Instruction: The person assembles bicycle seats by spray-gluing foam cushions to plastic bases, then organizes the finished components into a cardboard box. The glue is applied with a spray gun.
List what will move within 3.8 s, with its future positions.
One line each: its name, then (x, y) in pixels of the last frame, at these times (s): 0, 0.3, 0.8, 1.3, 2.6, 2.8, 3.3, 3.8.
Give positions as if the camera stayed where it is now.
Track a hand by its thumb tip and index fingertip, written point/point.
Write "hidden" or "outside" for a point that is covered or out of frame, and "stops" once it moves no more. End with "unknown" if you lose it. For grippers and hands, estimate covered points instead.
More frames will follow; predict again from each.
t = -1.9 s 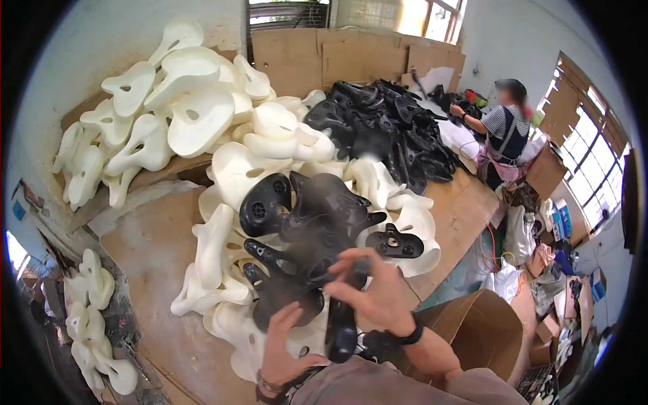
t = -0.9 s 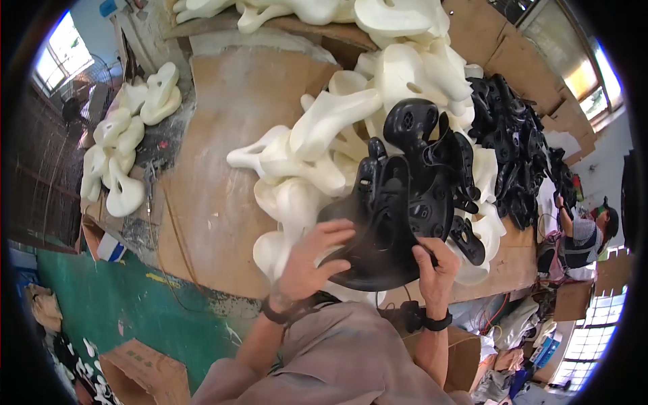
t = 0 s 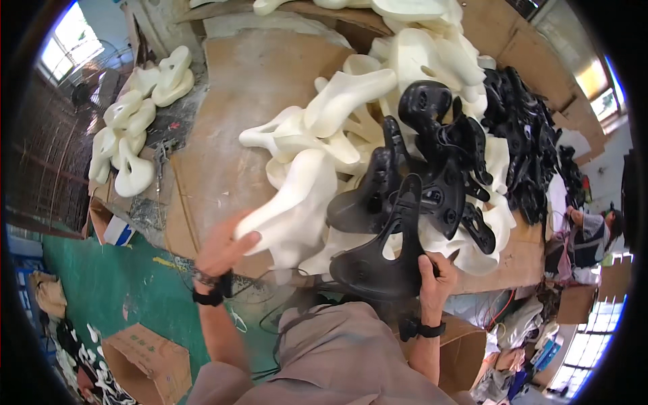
black plastic seat base: (387, 253) (383, 256) (379, 243) (389, 239) (389, 234) (385, 230) (386, 228) (381, 217)
white foam seat cushion: (294, 206) (298, 187) (310, 197) (300, 184) (394, 223) (389, 220) (391, 216) (382, 207)
left hand: (257, 233)/(257, 215) (248, 176)/(247, 171) (294, 217)/(286, 196) (275, 195)/(271, 192) (344, 244)/(349, 204) (348, 244)/(350, 207) (344, 240)/(352, 203) (335, 224)/(340, 196)
right hand: (421, 258)/(422, 257) (416, 262)/(417, 260) (410, 248)/(412, 248) (421, 250)/(420, 250) (430, 240)/(433, 234) (429, 237)/(431, 231) (430, 238)/(434, 231) (431, 235)/(445, 208)

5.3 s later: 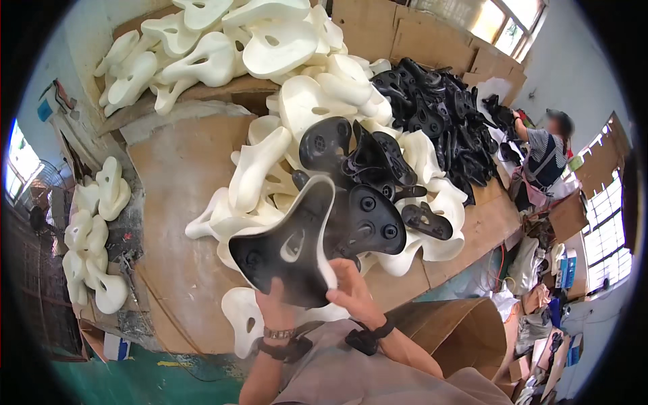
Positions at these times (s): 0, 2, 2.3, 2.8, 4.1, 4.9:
black plastic seat base: (289, 251) (301, 275) (342, 293) (466, 327) hidden hidden
white foam seat cushion: (309, 243) (304, 253) (339, 264) (457, 325) hidden hidden
black plastic seat base: (371, 223) (371, 223) (371, 223) (371, 223) (370, 249) (320, 259)
white foam seat cushion: (244, 318) (244, 318) (244, 318) (256, 313) (221, 263) (318, 250)
left hand: (276, 277)/(272, 264) (279, 277)/(257, 259) (328, 299)/(306, 261) (268, 304)/(270, 287) (205, 305)/(195, 285) (297, 309)/(278, 268)
right hand: (330, 292)/(329, 261) (355, 272)/(363, 239) (367, 297)/(378, 280) (445, 303)/(426, 300) (406, 244)/(404, 240) (371, 255)/(371, 251)

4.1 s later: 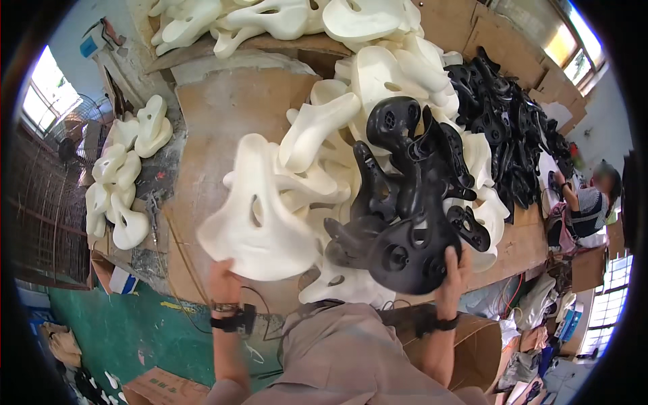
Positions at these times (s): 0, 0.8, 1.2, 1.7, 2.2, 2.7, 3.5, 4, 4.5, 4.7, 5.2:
black plastic seat base: (417, 243) (367, 241) (363, 239) (356, 226) (330, 222) (363, 263) (377, 282) (367, 283) (438, 285) hidden hidden
white foam seat cushion: (256, 221) (370, 235) (367, 230) (362, 217) (350, 219) (407, 279) (423, 304) (412, 309) (463, 305) (473, 336) hidden
black plastic seat base: (351, 243) (351, 243) (351, 243) (351, 243) (351, 243) (351, 243) (351, 243) (351, 243) (351, 243) (351, 243) (366, 242)
left hand: (228, 261)/(223, 238) (327, 287)/(316, 239) (321, 279)/(319, 243) (314, 267)/(311, 233) (313, 250)/(321, 239) (331, 263)/(331, 246) (344, 273)/(348, 255) (346, 276)/(350, 268) (352, 272)/(346, 241) (311, 248)/(304, 227) (333, 263)/(324, 248)
right hand: (451, 248)/(449, 243) (418, 250)/(419, 246) (411, 248)/(418, 239) (425, 236)/(396, 227) (376, 269)/(373, 237) (465, 233)/(426, 205) (475, 255)/(434, 240) (438, 265)/(431, 240) (491, 279)/(488, 251) (487, 301)/(504, 290) (378, 267)/(387, 257)

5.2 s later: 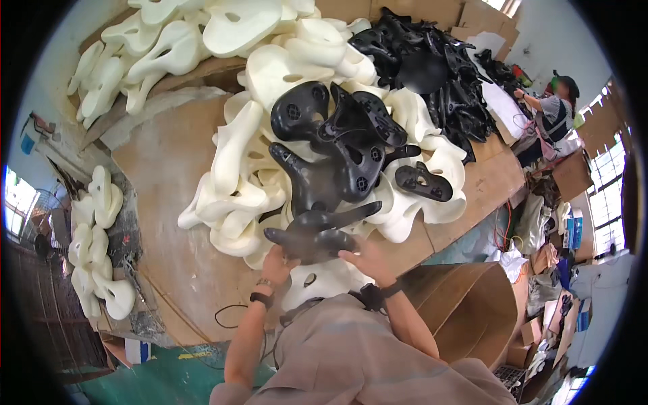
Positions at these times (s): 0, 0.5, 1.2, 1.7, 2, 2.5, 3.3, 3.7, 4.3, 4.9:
black plastic seat base: (317, 235) (319, 255) (339, 280) (356, 254) (338, 251) (268, 262) (275, 258) (236, 262) (282, 246) (271, 241)
white foam seat cushion: (231, 202) (231, 202) (231, 202) (231, 202) (228, 206) (233, 227) (248, 219) (276, 232) (319, 226) (316, 221)
left hand: (300, 264)/(287, 252) (285, 278)/(278, 261) (292, 272)/(308, 261) (217, 206)/(207, 203) (201, 215)/(193, 209) (197, 243)/(213, 237) (236, 246)/(242, 237) (266, 279)/(256, 250) (294, 278)/(281, 239) (288, 273)/(281, 237)
right hand: (341, 254)/(348, 240) (366, 252)/(352, 247) (352, 249)/(342, 239) (391, 233)/(378, 228) (385, 231)/(371, 231) (354, 240)/(346, 248) (377, 251)/(373, 243) (377, 240)/(375, 234) (364, 229)/(364, 217) (363, 224)/(362, 213)

